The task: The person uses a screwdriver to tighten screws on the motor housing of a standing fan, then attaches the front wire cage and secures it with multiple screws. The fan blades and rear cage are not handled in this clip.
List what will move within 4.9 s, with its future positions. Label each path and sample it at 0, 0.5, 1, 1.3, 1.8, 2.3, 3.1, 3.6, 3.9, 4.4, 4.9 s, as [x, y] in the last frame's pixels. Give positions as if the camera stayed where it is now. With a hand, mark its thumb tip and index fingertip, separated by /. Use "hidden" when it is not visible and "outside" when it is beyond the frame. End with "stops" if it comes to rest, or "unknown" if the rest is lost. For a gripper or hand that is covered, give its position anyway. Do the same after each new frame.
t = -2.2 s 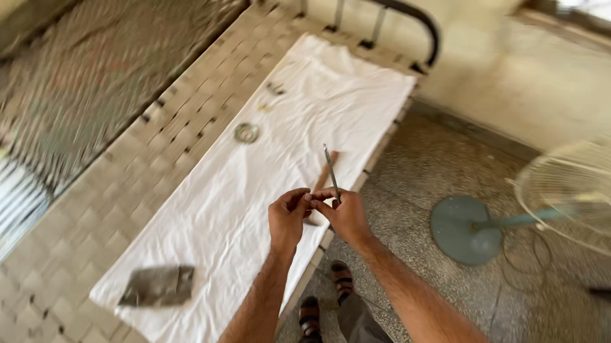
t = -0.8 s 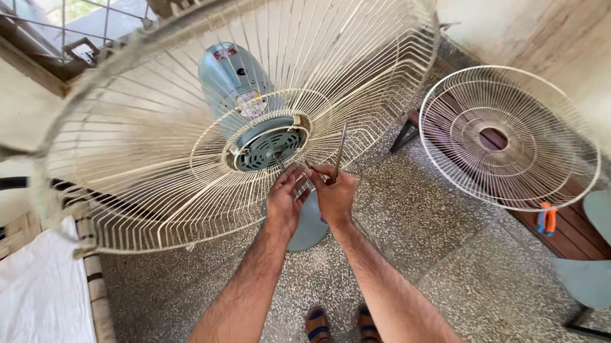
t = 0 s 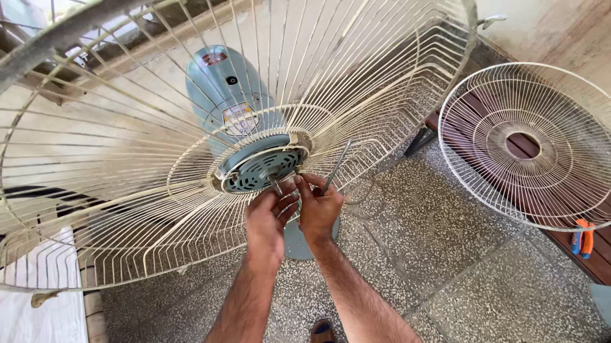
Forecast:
red and black screwdriver: [325, 189] [330, 187] [332, 186] [330, 181] [320, 180] [329, 207] [294, 257] [279, 253] stops
blue standing fan with rear wire cage: [263, 166] [263, 166] [261, 172] [259, 172] [260, 171] [260, 173] [264, 156] stops
left hand: [275, 190]/[285, 183] [272, 202]/[277, 196] [273, 191]/[275, 183] [274, 194]/[272, 181] [275, 191]/[270, 180] [279, 201]/[278, 188] [248, 187]/[254, 179] [244, 181]/[250, 173] stops
right hand: [299, 179]/[301, 177] [301, 183]/[304, 184] [303, 179]/[304, 177] [301, 176]/[302, 176] [300, 174]/[302, 172] [315, 217]/[317, 201] [302, 292]/[304, 252] [281, 281]/[290, 244] [281, 277]/[291, 244] stops

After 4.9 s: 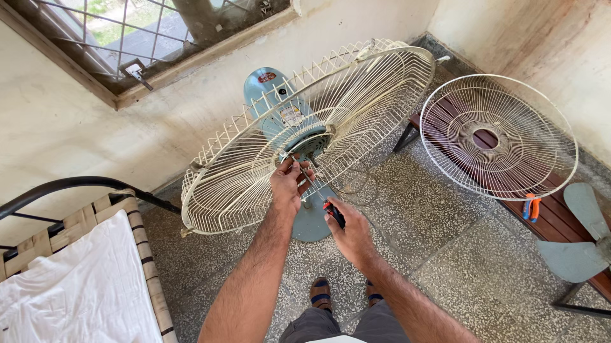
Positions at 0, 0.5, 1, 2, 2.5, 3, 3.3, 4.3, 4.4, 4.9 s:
blue standing fan with rear wire cage: [305, 145] [307, 147] [312, 147] [317, 142] [313, 144] [319, 138] [317, 147] stops
left hand: [295, 162]/[299, 157] [295, 162]/[299, 159] [295, 164]/[295, 160] [293, 155]/[291, 153] stops
right hand: [326, 217]/[330, 198] [326, 214]/[330, 209] [323, 217]/[333, 212] [325, 217]/[333, 212] [323, 220]/[330, 213] [338, 214]/[348, 204] [335, 212]/[343, 201] [331, 214]/[338, 205] stops

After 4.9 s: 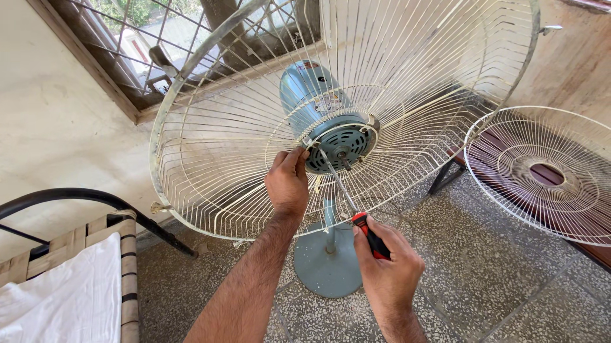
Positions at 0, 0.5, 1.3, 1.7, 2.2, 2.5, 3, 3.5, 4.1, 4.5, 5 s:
red and black screwdriver: [357, 213] [348, 217] [319, 214] [303, 208] [293, 195] [277, 196] [275, 198] [277, 205] [271, 212] [271, 219] [263, 215]
blue standing fan with rear wire cage: [340, 144] [340, 143] [334, 155] [326, 149] [322, 147] [321, 149] [320, 152] [325, 154] [326, 158] [327, 173] [329, 174]
left hand: [305, 152]/[302, 150] [306, 151]/[303, 147] [296, 139]/[296, 135] [293, 138]/[296, 135] [307, 149]/[320, 152] [306, 148]/[315, 154] [305, 152]/[313, 160] [306, 155]/[312, 164] [306, 165]/[312, 173] [312, 181]/[318, 182] [310, 180]/[316, 182]
right hand: [359, 233]/[369, 221] [347, 236]/[359, 225] [316, 232]/[331, 216] [300, 226]/[318, 212] [288, 208]/[307, 207] [264, 216]/[295, 202] [259, 218]/[286, 203] [259, 219]/[293, 201] [259, 219]/[277, 217] [263, 224]/[277, 231] [258, 222]/[254, 225]

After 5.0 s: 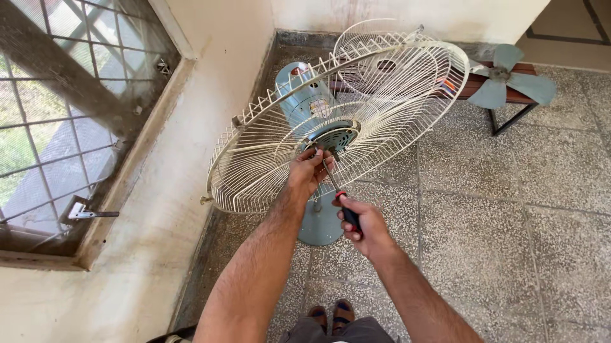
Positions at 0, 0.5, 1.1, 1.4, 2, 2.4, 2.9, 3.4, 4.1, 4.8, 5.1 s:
right hand: [343, 197]/[335, 204] [343, 204]/[355, 197] [349, 195]/[342, 202] [348, 191]/[335, 203] [343, 190]/[336, 197] [343, 192]/[332, 201] [336, 195]/[335, 199] [347, 194]/[342, 205] [345, 197]/[338, 205] [345, 193]/[341, 192] [341, 191]/[348, 183]

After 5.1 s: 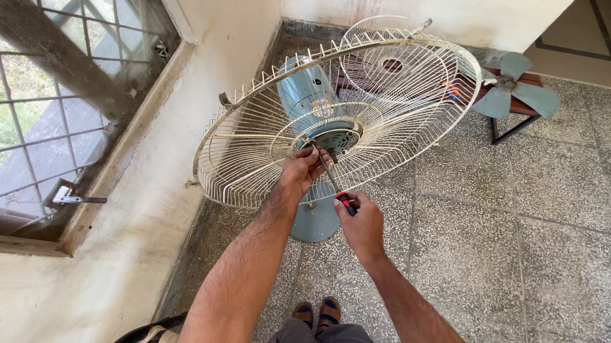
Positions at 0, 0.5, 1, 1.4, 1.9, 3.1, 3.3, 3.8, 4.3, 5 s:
red and black screwdriver: [339, 192] [334, 191] [375, 190] [386, 192] [386, 191] [391, 185] [396, 180] [392, 180] stops
left hand: [315, 150]/[318, 148] [316, 148]/[322, 146] [356, 157]/[360, 151] [366, 157]/[369, 151] [365, 156]/[368, 150] [364, 151]/[368, 146] [363, 150]/[368, 146] [362, 147]/[365, 144] [362, 147]/[365, 145] [361, 146]/[361, 139]
right hand: [335, 198]/[343, 189] [338, 192]/[329, 200] [379, 204]/[385, 193] [393, 207]/[394, 196] [392, 205]/[393, 195] [396, 192]/[387, 198] [400, 188]/[406, 186] [392, 188]/[395, 184] [396, 190]/[395, 189] [394, 191]/[394, 189]

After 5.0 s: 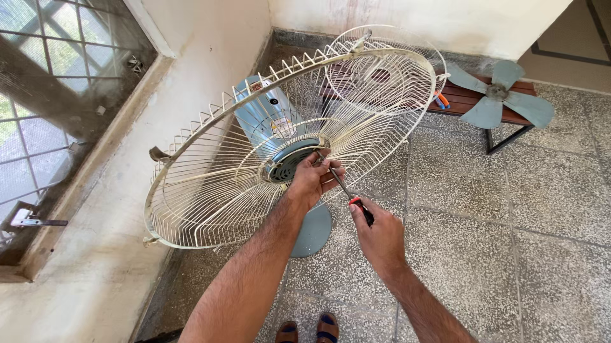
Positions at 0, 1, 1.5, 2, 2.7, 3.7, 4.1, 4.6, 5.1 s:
red and black screwdriver: [351, 197] [351, 197] [350, 196] [349, 194] [354, 194] [367, 184] [369, 181] [367, 175] [357, 188]
blue standing fan with rear wire cage: [295, 160] [295, 159] [291, 161] [291, 158] [293, 158] [306, 149] [305, 146] [304, 146] [296, 133]
left hand: [326, 160]/[328, 152] [325, 159]/[328, 150] [324, 158]/[324, 150] [325, 159]/[317, 152] [313, 156]/[306, 140] [319, 135]/[306, 129] [321, 135]/[308, 128] [321, 132]/[309, 127] [313, 135]/[304, 111]
right hand: [354, 208]/[357, 205] [353, 209]/[356, 203] [354, 204]/[357, 207] [354, 197]/[346, 205] [352, 204]/[357, 197] [372, 193]/[371, 183] [377, 192]/[378, 180] [373, 186]/[376, 171] [362, 197]/[363, 186]

